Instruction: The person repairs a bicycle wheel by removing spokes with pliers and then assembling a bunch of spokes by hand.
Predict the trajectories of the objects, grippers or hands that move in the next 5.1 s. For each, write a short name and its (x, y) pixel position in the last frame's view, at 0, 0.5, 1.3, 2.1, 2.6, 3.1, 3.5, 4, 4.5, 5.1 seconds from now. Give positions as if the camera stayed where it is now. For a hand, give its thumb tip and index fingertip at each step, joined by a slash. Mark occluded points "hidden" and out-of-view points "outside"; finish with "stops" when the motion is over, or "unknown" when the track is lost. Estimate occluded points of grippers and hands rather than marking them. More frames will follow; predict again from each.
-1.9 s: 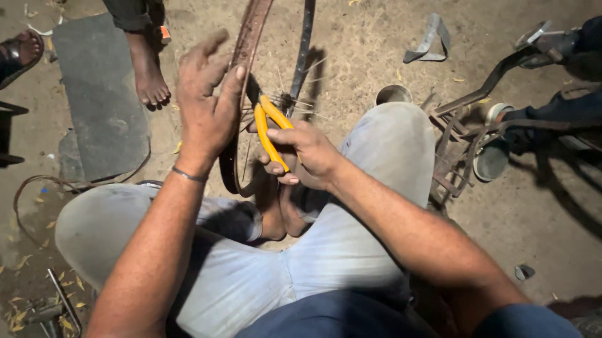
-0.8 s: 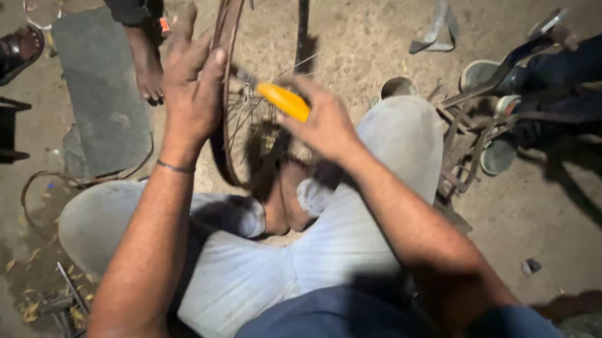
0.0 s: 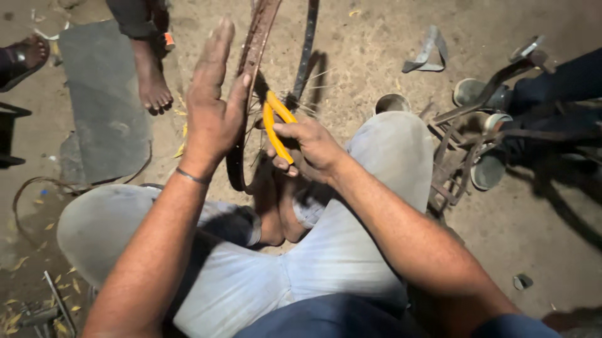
rusty bicycle wheel rim: (268, 83) (263, 85) (268, 85) (291, 96) (280, 88) (272, 85) (266, 80) (281, 74) (284, 66) (261, 89)
yellow-handled pliers: (275, 115) (275, 113) (304, 113) (316, 75) (411, 153) (471, 83) (269, 147) (284, 139) (288, 131) (308, 103)
wheel hub with wire spokes: (285, 101) (282, 101) (264, 114) (287, 108) (299, 105) (284, 97) (278, 91) (291, 100) (283, 101) (275, 102)
left hand: (242, 80)/(228, 36) (236, 76)/(243, 60) (250, 95)/(252, 76) (264, 93)/(251, 56) (248, 84)/(252, 100) (234, 67)/(241, 70) (235, 66)/(236, 69) (259, 94)/(261, 88) (268, 95)/(265, 89) (235, 70)/(235, 61)
right hand: (279, 125)/(265, 125) (279, 126)/(262, 122) (289, 133)/(286, 125) (295, 77)/(303, 68) (388, 161)/(397, 168) (447, 95)/(437, 71) (277, 158)/(261, 148) (286, 137)/(267, 135) (272, 144)/(276, 151) (305, 127)/(311, 100)

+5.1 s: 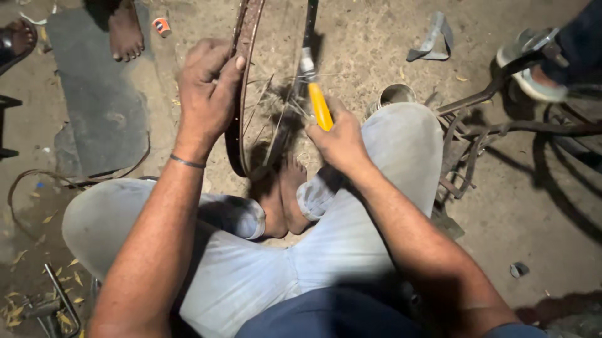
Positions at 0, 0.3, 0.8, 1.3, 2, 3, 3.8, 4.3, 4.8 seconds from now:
rusty bicycle wheel rim: (268, 80) (278, 79) (274, 72) (277, 74) (278, 73) (279, 69) (274, 58) (280, 59) (278, 63)
yellow-handled pliers: (316, 94) (288, 108) (272, 117) (289, 105) (282, 108) (313, 88) (270, 123) (274, 124) (283, 114)
wheel hub with wire spokes: (282, 94) (278, 92) (282, 87) (287, 87) (291, 89) (282, 91) (264, 99) stops
left hand: (241, 60)/(240, 50) (256, 72)/(255, 48) (254, 64)/(249, 31) (255, 63)/(250, 30) (253, 64)/(249, 30) (249, 58)/(245, 27) (228, 55)/(237, 34) (232, 58)/(241, 37) (237, 65)/(245, 45)
right hand: (312, 120)/(319, 91) (300, 107)/(282, 105) (284, 118)/(269, 111) (290, 131)/(297, 93) (292, 118)/(280, 116) (303, 111)/(313, 91) (279, 144)/(264, 141) (285, 139)/(269, 146) (284, 131)/(284, 138)

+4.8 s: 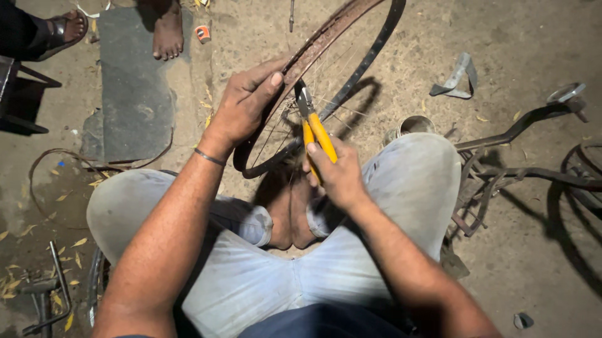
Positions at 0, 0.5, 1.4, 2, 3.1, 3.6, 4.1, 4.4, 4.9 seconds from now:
rusty bicycle wheel rim: (318, 83) (322, 80) (315, 82) (306, 96) (305, 82) (314, 91) (316, 85) (320, 85) (340, 88)
yellow-handled pliers: (313, 130) (309, 136) (308, 137) (351, 101) (543, 152) (528, 121) (298, 128) (293, 121) (304, 137)
wheel hub with wire spokes: (301, 115) (302, 112) (302, 115) (313, 121) (331, 103) (326, 105) (312, 104) (311, 100) (317, 111)
left hand: (281, 79)/(290, 62) (282, 77)/(292, 58) (291, 88)/(298, 61) (291, 81)/(292, 86) (275, 84)/(257, 40) (275, 56)/(277, 30) (271, 58)/(269, 68) (278, 71)/(278, 78) (298, 89)/(295, 89)
right hand: (312, 146)/(310, 153) (316, 141)/(313, 155) (319, 146)/(312, 164) (322, 134)/(326, 122) (516, 137)/(528, 140) (508, 131)/(500, 128) (301, 152)/(289, 142) (300, 137)/(284, 130) (296, 151)/(284, 153)

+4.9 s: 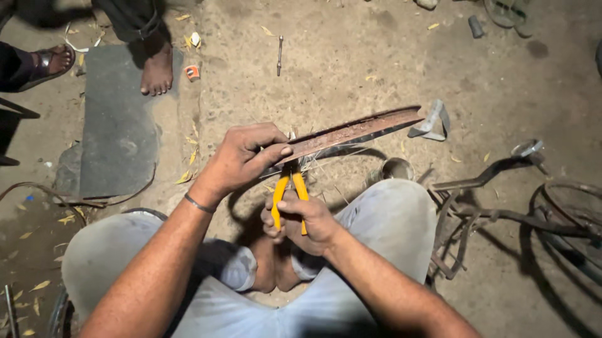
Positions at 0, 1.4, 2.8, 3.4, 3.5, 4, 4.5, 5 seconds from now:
rusty bicycle wheel rim: (325, 148) (314, 144) (312, 149) (314, 150) (316, 150) (320, 155) (343, 167) (316, 167)
yellow-handled pliers: (290, 190) (333, 164) (303, 185) (302, 187) (303, 186) (320, 178) (373, 188) (548, 253)
wheel hub with wire spokes: (303, 169) (356, 145) (306, 129) (306, 129) (308, 128) (309, 135) (321, 125) (321, 125)
left hand: (285, 148)/(282, 147) (291, 139)/(299, 120) (287, 145)/(304, 133) (292, 146)/(303, 135) (292, 144)/(301, 135) (280, 137)/(281, 128) (331, 180)/(323, 173) (298, 172)/(291, 150)
right hand: (282, 204)/(270, 205) (319, 178)/(326, 166) (307, 186)/(288, 184) (308, 189)/(282, 191) (308, 189)/(283, 191) (299, 196)/(298, 196) (334, 192)/(345, 184) (474, 215)/(486, 218)

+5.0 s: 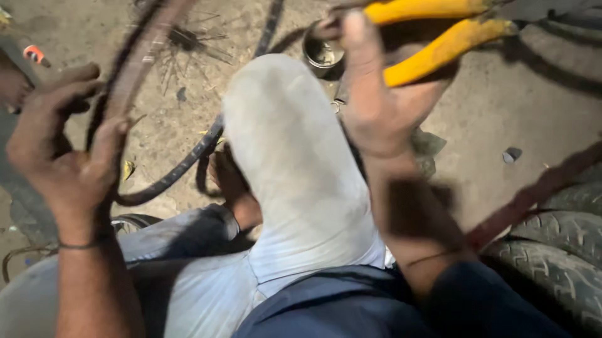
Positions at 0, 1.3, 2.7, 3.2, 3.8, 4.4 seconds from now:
rusty bicycle wheel rim: (183, 89) (206, 66) outside outside stops
wheel hub with wire spokes: (186, 39) (186, 39) (186, 39) (139, 24) outside (54, 101)
left hand: (124, 117)/(95, 94) (162, 111)/(157, 117) (197, 139)/(179, 125) (176, 142)/(164, 131) (108, 65)/(93, 59) (84, 78)/(84, 64)
right hand: (355, 37)/(371, 31) (143, 9)/(150, 29) outside (162, 4)/outside (128, 1)/outside (126, 129)/(87, 76)

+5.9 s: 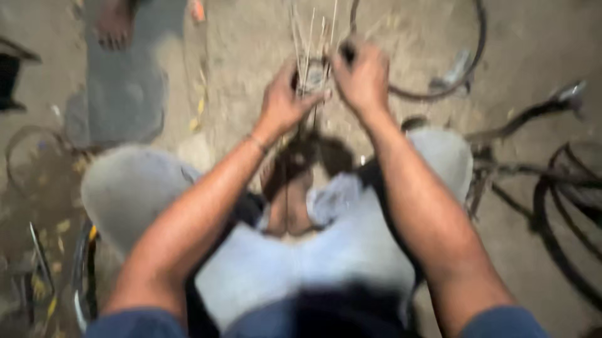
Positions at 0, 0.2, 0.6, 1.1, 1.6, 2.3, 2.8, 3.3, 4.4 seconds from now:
wheel hub with wire spokes: (313, 73) (317, 68) (328, 85) (331, 75) (330, 77) (285, 37) (277, 67) (310, 61) (310, 89)
left hand: (326, 91)/(309, 60) (325, 78)/(315, 60) (324, 94)/(314, 70) (346, 100)/(324, 55) (334, 103)/(322, 62) (299, 40)/(266, 26) (271, 63)/(261, 48) (304, 71)/(295, 49) (308, 80)/(309, 77)
right hand: (328, 48)/(342, 51) (351, 34)/(356, 42) (442, 2)/(418, 13) (362, 26)/(352, 43) (381, 24)/(367, 43) (331, 67)/(340, 56) (299, 83)/(305, 78) (331, 38)/(331, 51) (330, 47)/(336, 52)

